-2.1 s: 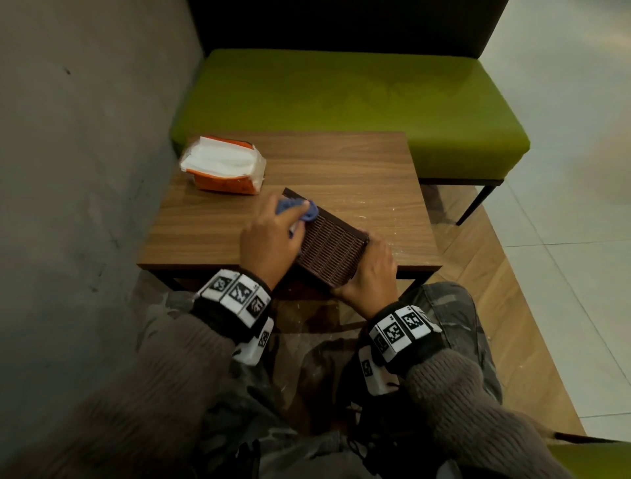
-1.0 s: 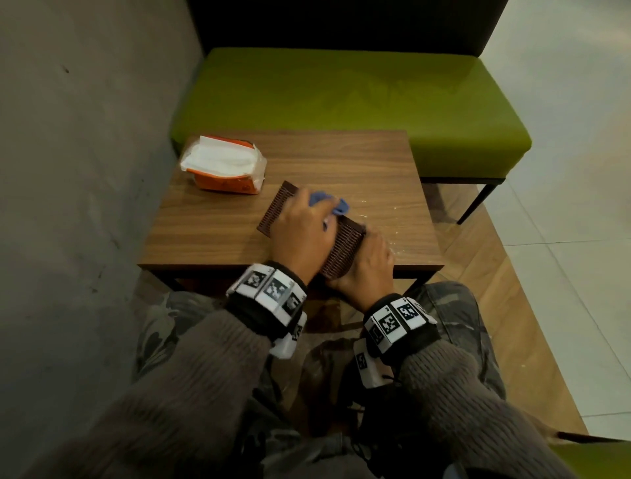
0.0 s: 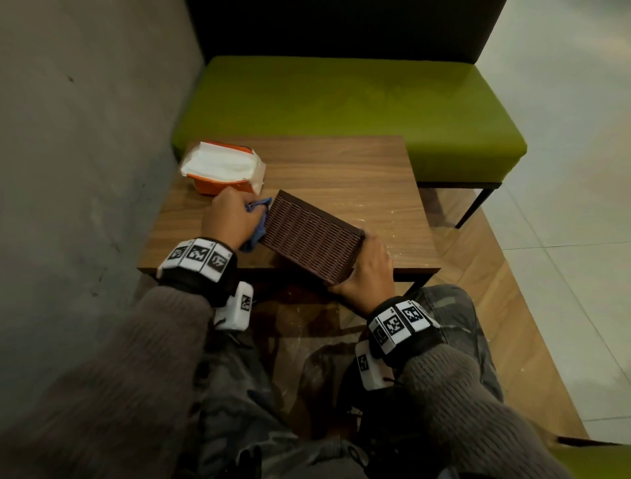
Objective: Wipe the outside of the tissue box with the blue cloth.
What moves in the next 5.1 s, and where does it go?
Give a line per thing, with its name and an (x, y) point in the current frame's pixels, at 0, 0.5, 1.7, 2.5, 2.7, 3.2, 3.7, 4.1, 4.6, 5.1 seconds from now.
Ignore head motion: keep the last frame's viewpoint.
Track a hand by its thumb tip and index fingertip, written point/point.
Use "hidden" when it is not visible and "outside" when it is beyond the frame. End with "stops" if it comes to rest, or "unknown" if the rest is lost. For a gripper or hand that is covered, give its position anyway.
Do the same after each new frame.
dark brown woven tissue box: (312, 238) (312, 251) (301, 239) (305, 241) (306, 243) (302, 242) (297, 232) (292, 226) (314, 213) (316, 223)
blue cloth: (257, 223) (263, 248) (328, 234) (279, 222) (276, 242) (286, 270) (222, 271) (235, 265) (251, 209) (317, 209)
left hand: (264, 205)/(264, 209) (270, 277)/(293, 201) (321, 269)/(333, 241) (267, 240)/(279, 221) (270, 271)/(280, 249) (298, 253)/(279, 263) (254, 263)/(259, 180) (259, 254)/(270, 174) (268, 167)/(249, 128) (318, 229)/(321, 202)
right hand: (322, 281)/(354, 229) (329, 292)/(351, 233) (316, 275)/(340, 222) (316, 277)/(337, 218) (318, 280)/(337, 219) (310, 281)/(337, 226) (314, 273)/(338, 211) (303, 272)/(332, 195) (311, 256)/(347, 194) (310, 256)/(342, 205)

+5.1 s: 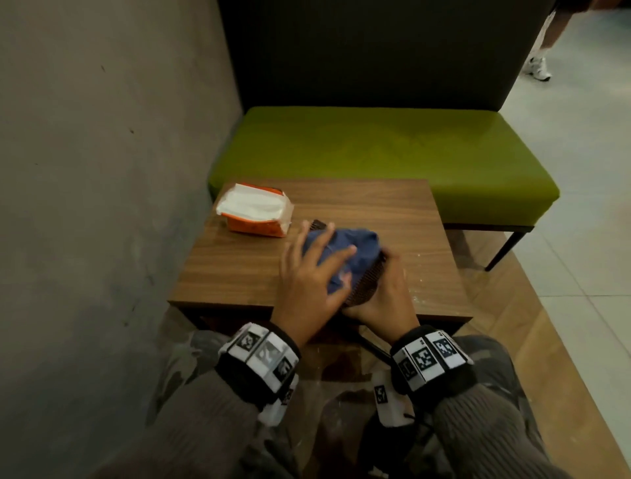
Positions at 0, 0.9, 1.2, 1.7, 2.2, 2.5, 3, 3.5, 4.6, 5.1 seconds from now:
dark brown woven tissue box: (343, 267) (332, 261) (334, 263) (341, 266) (348, 269) (370, 259) (349, 272) (339, 279) (337, 278) (333, 274)
blue cloth: (345, 254) (359, 250) (347, 248) (340, 259) (317, 227) (288, 305) (296, 311) (302, 288) (320, 247) (293, 238)
left hand: (346, 274)/(349, 247) (355, 273)/(360, 243) (343, 274)/(348, 244) (330, 282)/(334, 254) (312, 239)/(316, 223) (308, 290)/(296, 267) (320, 305)/(331, 227) (331, 272)/(318, 199) (327, 260)/(333, 241) (301, 249)/(305, 232)
right hand: (337, 300)/(370, 249) (334, 291)/(364, 247) (339, 297)/(368, 252) (338, 304)/(373, 251) (347, 311)/(381, 252) (372, 301)/(408, 251) (350, 319)/(392, 240) (343, 319)/(373, 256) (338, 318)/(368, 259) (341, 314)/(368, 254)

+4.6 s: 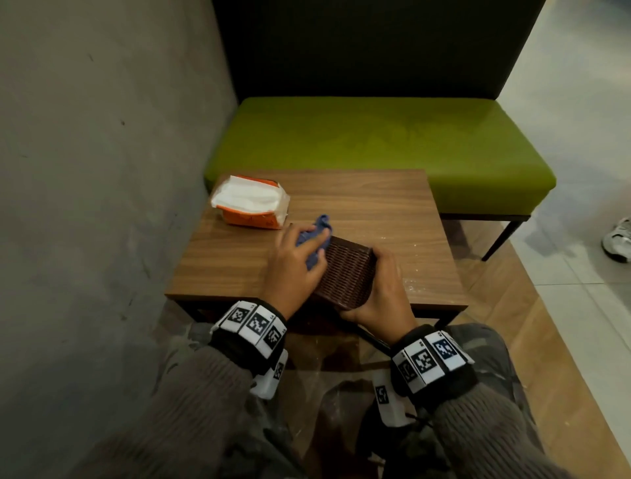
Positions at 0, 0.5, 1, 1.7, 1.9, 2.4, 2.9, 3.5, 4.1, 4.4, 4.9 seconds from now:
dark brown woven tissue box: (333, 269) (329, 264) (324, 261) (339, 262) (336, 261) (323, 262) (331, 266) (341, 257) (337, 257) (325, 258) (322, 259)
blue cloth: (315, 238) (288, 229) (352, 250) (306, 228) (298, 227) (343, 243) (314, 233) (261, 259) (278, 274) (316, 270) (364, 251)
left hand: (322, 250)/(328, 232) (296, 240)/(300, 223) (350, 272)/(361, 247) (315, 243)/(315, 222) (304, 239)/(306, 223) (351, 262)/(352, 240) (324, 251)/(321, 229) (267, 247)/(270, 244) (297, 290)/(301, 193) (324, 294)/(347, 204) (360, 253)/(361, 248)
right hand: (335, 308)/(363, 249) (337, 304)/(363, 244) (337, 299)/(365, 247) (341, 304)/(373, 247) (342, 303)/(372, 246) (336, 294)/(366, 251) (335, 306)/(368, 252) (353, 304)/(382, 251) (359, 306)/(391, 225) (311, 289)/(347, 220) (327, 279)/(347, 244)

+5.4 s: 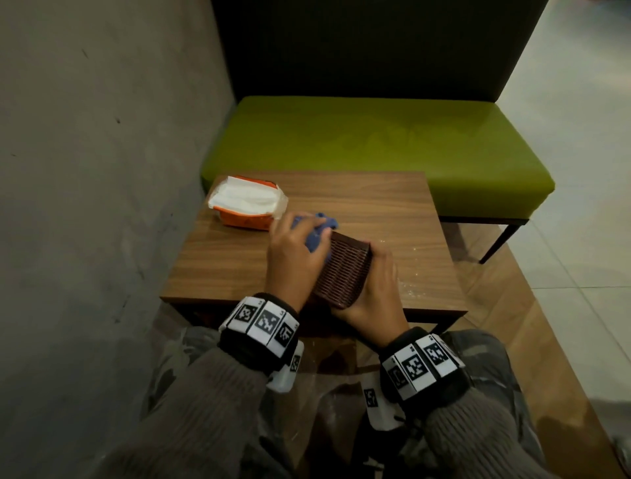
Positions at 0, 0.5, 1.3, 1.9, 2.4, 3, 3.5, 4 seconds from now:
dark brown woven tissue box: (333, 267) (324, 257) (326, 258) (359, 259) (328, 241) (360, 249) stops
blue cloth: (315, 229) (350, 249) (338, 249) (278, 306) (309, 284) (255, 241) (302, 244) (318, 252)
left hand: (326, 230)/(322, 223) (352, 260)/(352, 257) (338, 256)/(337, 255) (308, 307)/(290, 224) (330, 303)/(319, 224) (233, 212)/(232, 208) (304, 261)/(308, 229) (322, 271)/(331, 240)
right hand: (320, 295)/(357, 243) (327, 285)/(354, 245) (329, 281)/(353, 246) (377, 304)/(400, 232) (396, 251)/(367, 252) (388, 268)/(400, 246) (384, 265)/(404, 232) (382, 272)/(406, 235)

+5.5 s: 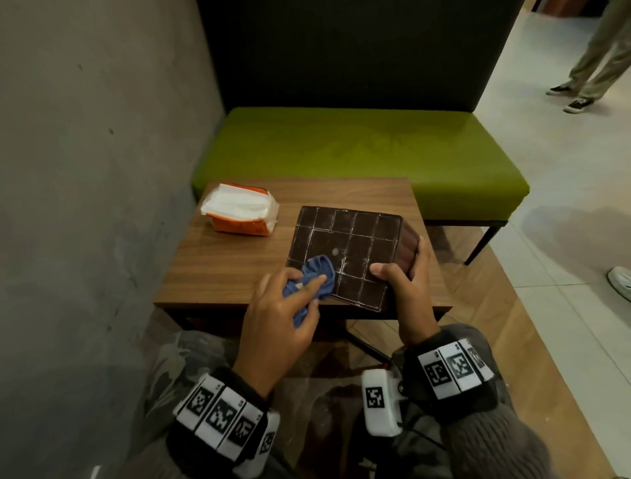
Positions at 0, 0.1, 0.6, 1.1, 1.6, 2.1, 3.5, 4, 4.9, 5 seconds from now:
blue cloth: (314, 281) (316, 272) (321, 281) (310, 282) (316, 272) (321, 279) (333, 296) (338, 284) (329, 279) (313, 265)
left hand: (316, 300)/(325, 273) (321, 291)/(329, 260) (322, 298)/(334, 277) (310, 295)/(321, 277) (324, 290)/(328, 266) (324, 288)/(332, 275) (337, 307)/(346, 293) (343, 293)/(353, 279) (332, 291)/(341, 267) (318, 271)/(323, 247)
right hand: (372, 268)/(403, 230) (366, 270)/(399, 231) (365, 272)/(401, 231) (373, 264)/(405, 239) (369, 260)/(405, 237) (361, 262)/(405, 239) (368, 258)/(404, 235) (364, 260)/(400, 240) stops

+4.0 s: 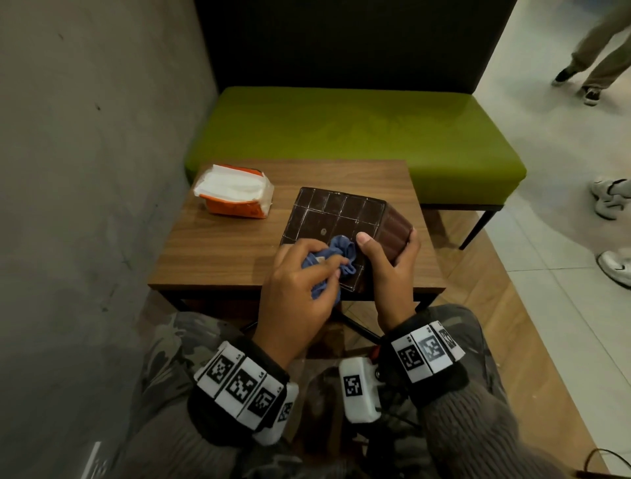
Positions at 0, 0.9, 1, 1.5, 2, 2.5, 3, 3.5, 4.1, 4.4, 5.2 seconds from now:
dark brown woven tissue box: (343, 237) (341, 239) (340, 245) (331, 254) (336, 257) (332, 256) (336, 265) (337, 271) (334, 266) (337, 230) (349, 242)
blue cloth: (331, 262) (323, 257) (306, 244) (322, 233) (318, 242) (348, 232) (299, 222) (266, 244) (257, 312) (294, 312) (315, 264)
left hand: (337, 270)/(346, 257) (326, 269)/(335, 245) (311, 250)/(317, 226) (328, 245)/(334, 221) (320, 249)/(328, 235) (348, 251)/(358, 225) (304, 228)/(307, 207) (279, 232)/(280, 224) (276, 278)/(301, 264) (288, 270)/(319, 274) (306, 274)/(320, 248)
right hand: (358, 238)/(395, 219) (361, 245)/(394, 222) (356, 251)/(393, 223) (348, 258)/(385, 222) (349, 261)/(389, 225) (347, 257)/(389, 219) (352, 265)/(388, 223) (362, 270)/(387, 219) (383, 239)/(378, 205) (342, 264)/(349, 240) (366, 260)/(396, 219)

